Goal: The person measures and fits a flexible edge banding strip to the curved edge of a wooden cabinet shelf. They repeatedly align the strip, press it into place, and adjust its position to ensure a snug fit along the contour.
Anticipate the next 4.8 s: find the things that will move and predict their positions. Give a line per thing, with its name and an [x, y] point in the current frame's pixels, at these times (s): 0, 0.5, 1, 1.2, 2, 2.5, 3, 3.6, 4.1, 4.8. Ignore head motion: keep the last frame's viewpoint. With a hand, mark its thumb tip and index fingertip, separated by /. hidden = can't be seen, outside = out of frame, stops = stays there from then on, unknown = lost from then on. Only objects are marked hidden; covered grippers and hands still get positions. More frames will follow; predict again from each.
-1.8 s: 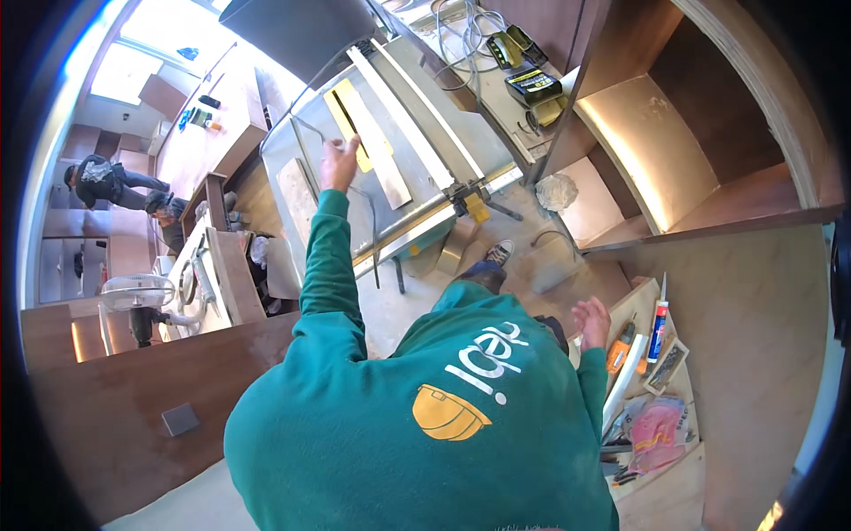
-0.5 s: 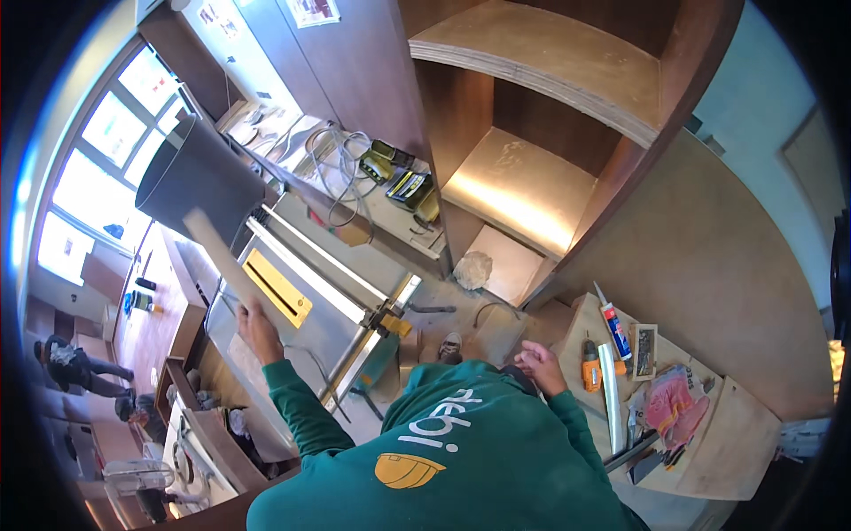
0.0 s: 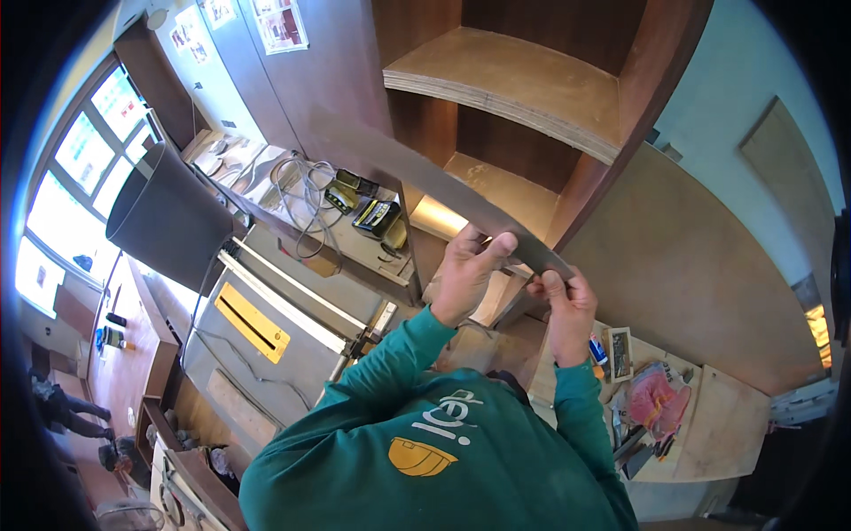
brown edge banding strip: [445, 189] [541, 123] [520, 102] [513, 100] [518, 104] [510, 108] [501, 99] [507, 99] [519, 101] [524, 106]
left hand: [505, 233]/[507, 224] [457, 96]/[454, 99] [437, 82]/[425, 89] [427, 80]/[414, 86] [435, 82]/[404, 84] [421, 83]/[398, 85] [413, 77]/[389, 82] [415, 75]/[385, 76] [543, 119]/[542, 96] [544, 125]/[542, 92]
right hand: [547, 273]/[544, 265] [638, 196]/[635, 197] [617, 166]/[616, 169] [608, 160]/[610, 168] [616, 167]/[615, 170] [609, 162]/[613, 163] [611, 159]/[615, 128] [613, 125]/[618, 128] [609, 134]/[624, 124] [606, 151]/[621, 159]

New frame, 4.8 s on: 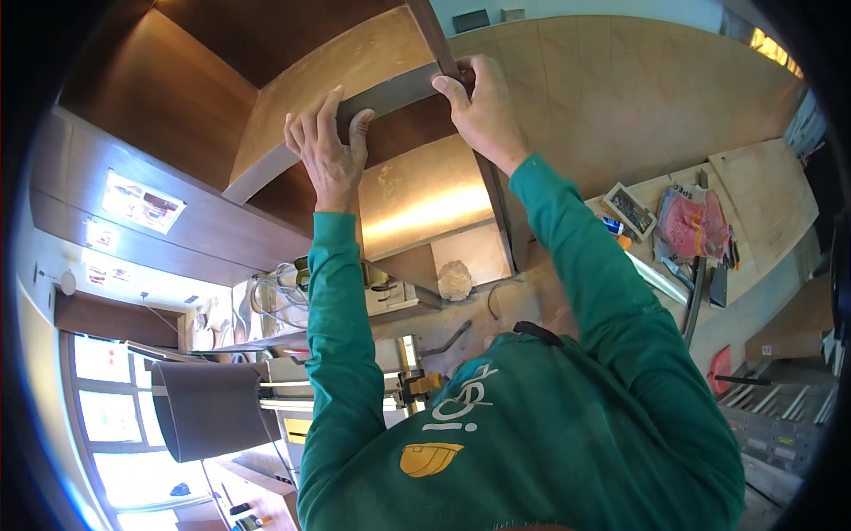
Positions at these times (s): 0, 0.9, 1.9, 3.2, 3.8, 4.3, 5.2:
brown edge banding strip: [340, 115] [335, 120] [323, 123] [352, 102] [210, 115] [283, 69] hidden
left hand: [372, 111]/[341, 91] [250, 178]/[242, 177] [231, 192]/[206, 172] [259, 156]/[261, 148] [171, 232]/[174, 229] [233, 90]/[232, 99] [198, 191]/[213, 177]
right hand: [438, 78]/[461, 70] [469, 64]/[486, 52] [464, 57]/[480, 51] [463, 61]/[484, 56] [600, 210]/[611, 203] [597, 262]/[607, 253] [565, 360]/[576, 350]

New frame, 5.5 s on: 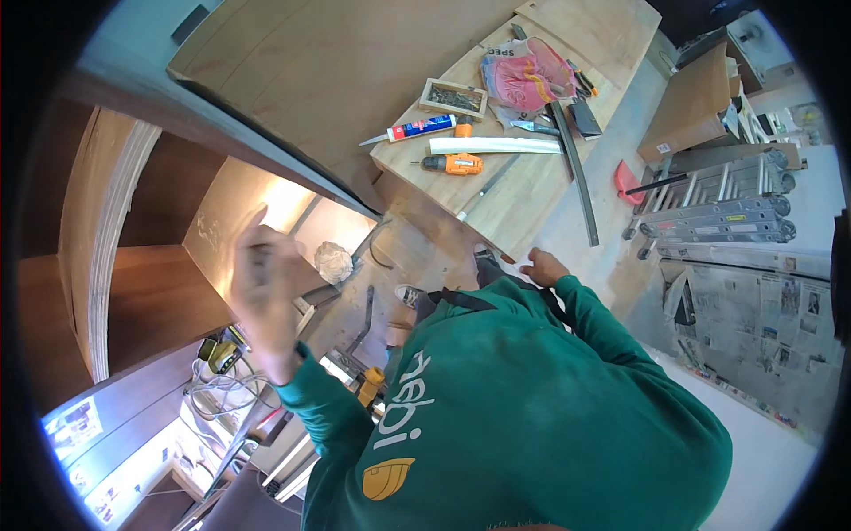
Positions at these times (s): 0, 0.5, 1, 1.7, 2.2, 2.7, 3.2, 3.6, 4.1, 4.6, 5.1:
shiny gold edge banding strip: [495, 145] [495, 145] [476, 155] [400, 256] [401, 268] [411, 255] [424, 246] [423, 252] [395, 259] [451, 259] [445, 307]
left hand: [287, 251]/[269, 222] [429, 342]/[404, 322] [466, 337]/[438, 327] [355, 258]/[342, 253] [355, 260]/[340, 254] [363, 250]/[347, 245] [365, 243]/[350, 238] [341, 269]/[331, 265] [286, 340]/[264, 341] [379, 383]/[364, 372] [451, 355]/[443, 360]
right hand: [520, 269]/[530, 257] [495, 165]/[499, 149] [486, 152]/[487, 151] [421, 226]/[428, 215] [425, 234]/[435, 221] [435, 232]/[448, 218] [451, 225]/[464, 207] [462, 222]/[469, 210] [485, 196]/[487, 195] [489, 191]/[486, 190] [483, 208]/[468, 190]

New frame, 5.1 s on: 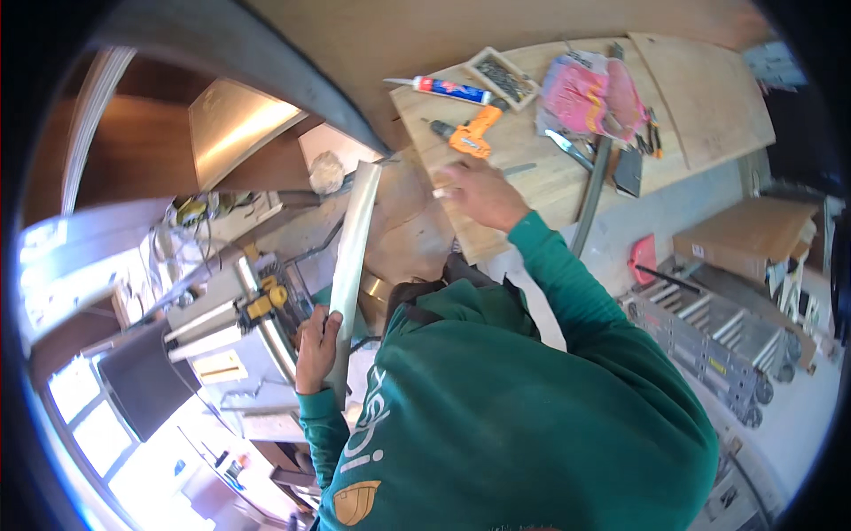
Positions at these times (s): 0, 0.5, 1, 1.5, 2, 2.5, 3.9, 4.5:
shiny gold edge banding strip: [348, 272] [282, 356] [303, 460] [340, 484] [288, 442] [298, 425] [289, 420] [288, 423]
wooden sanding block: [270, 426] [270, 426] [270, 426] [274, 422] [288, 428] [317, 434] stops
left hand: [337, 316]/[333, 317] [307, 386]/[311, 375] [322, 466]/[322, 456] [355, 484]/[357, 475] [290, 445]/[283, 436] [308, 422]/[304, 414] [302, 417]/[299, 411] [299, 421]/[296, 413]
right hand: [448, 199]/[446, 173] [454, 286]/[448, 265] [400, 350]/[381, 334] [298, 425]/[263, 401] [289, 419]/[292, 412] [322, 425]/[320, 414] [304, 423]/[314, 419] [310, 426]/[315, 416]

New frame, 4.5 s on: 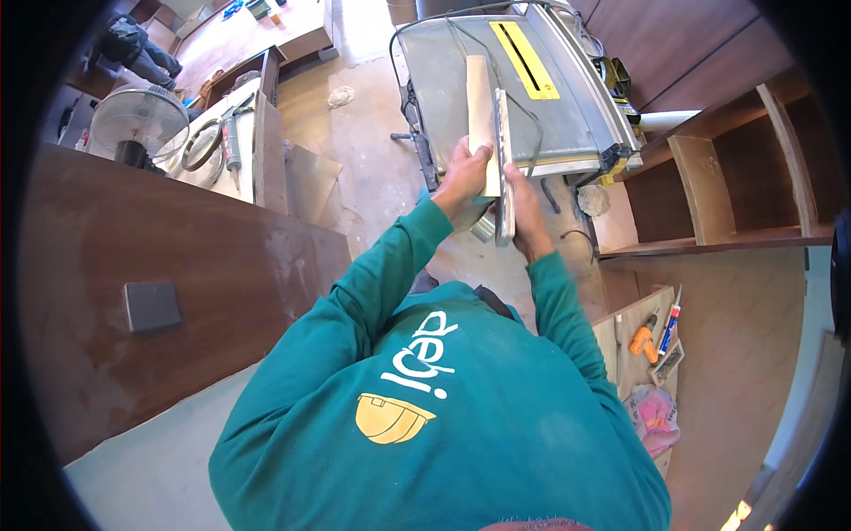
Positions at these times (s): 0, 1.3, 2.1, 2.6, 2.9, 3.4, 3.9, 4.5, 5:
shiny gold edge banding strip: [481, 123] [486, 159] [487, 163] [513, 185] [514, 195] [518, 173] [495, 150] [515, 166] [515, 169]
wooden sanding block: [504, 166] [522, 175] [516, 197] [543, 143] [555, 113] [566, 98] [535, 128] [566, 31] [569, 50]
left hand: [489, 144]/[488, 140] [489, 188]/[492, 184] [483, 129]/[489, 141] [512, 149]/[517, 159] [522, 162]/[523, 171] [524, 76]/[515, 84] [497, 16]/[496, 26] [533, 31]/[527, 35] [535, 34]/[526, 45]
right hand: [508, 167]/[493, 168] [537, 168]/[510, 173] [522, 200]/[506, 194] [545, 143]/[523, 147] [558, 108]/[533, 110] [578, 99]/[544, 93] [542, 138]/[529, 105] [574, 22]/[548, 24] [573, 47]/[544, 46]

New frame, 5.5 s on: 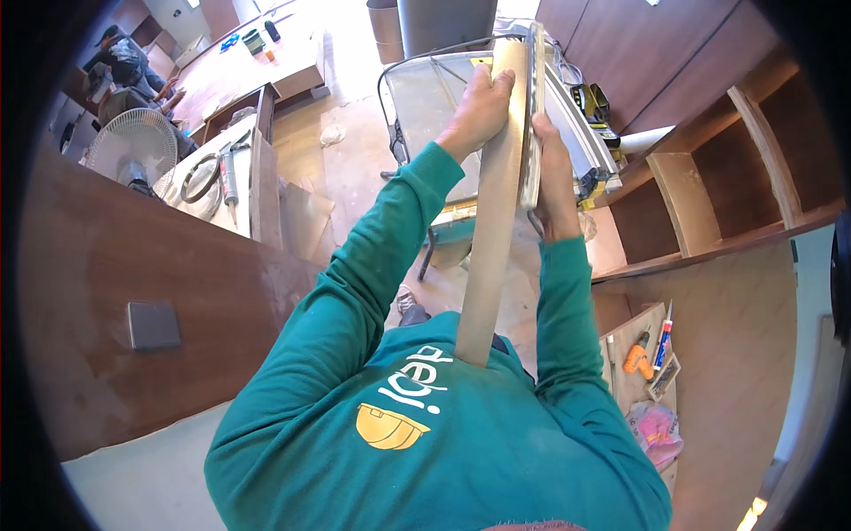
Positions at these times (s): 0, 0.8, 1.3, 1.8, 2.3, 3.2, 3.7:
shiny gold edge banding strip: [497, 199] [494, 198] [490, 198] [490, 175] [477, 145] [469, 128] [467, 133]
wooden sanding block: [535, 117] [532, 112] [515, 188] [516, 152] [504, 181] [506, 233] [503, 233]
left hand: [507, 73]/[500, 77] [509, 69]/[500, 76] [497, 73]/[492, 81] [491, 179]/[486, 179] [477, 108]/[470, 115] [464, 79]/[459, 86] [461, 95]/[453, 99]
right hand: [542, 113]/[520, 101] [539, 106]/[520, 97] [521, 193]/[516, 164] [523, 157]/[509, 139] [512, 190]/[509, 167] [513, 243]/[510, 212] [510, 252]/[510, 217]

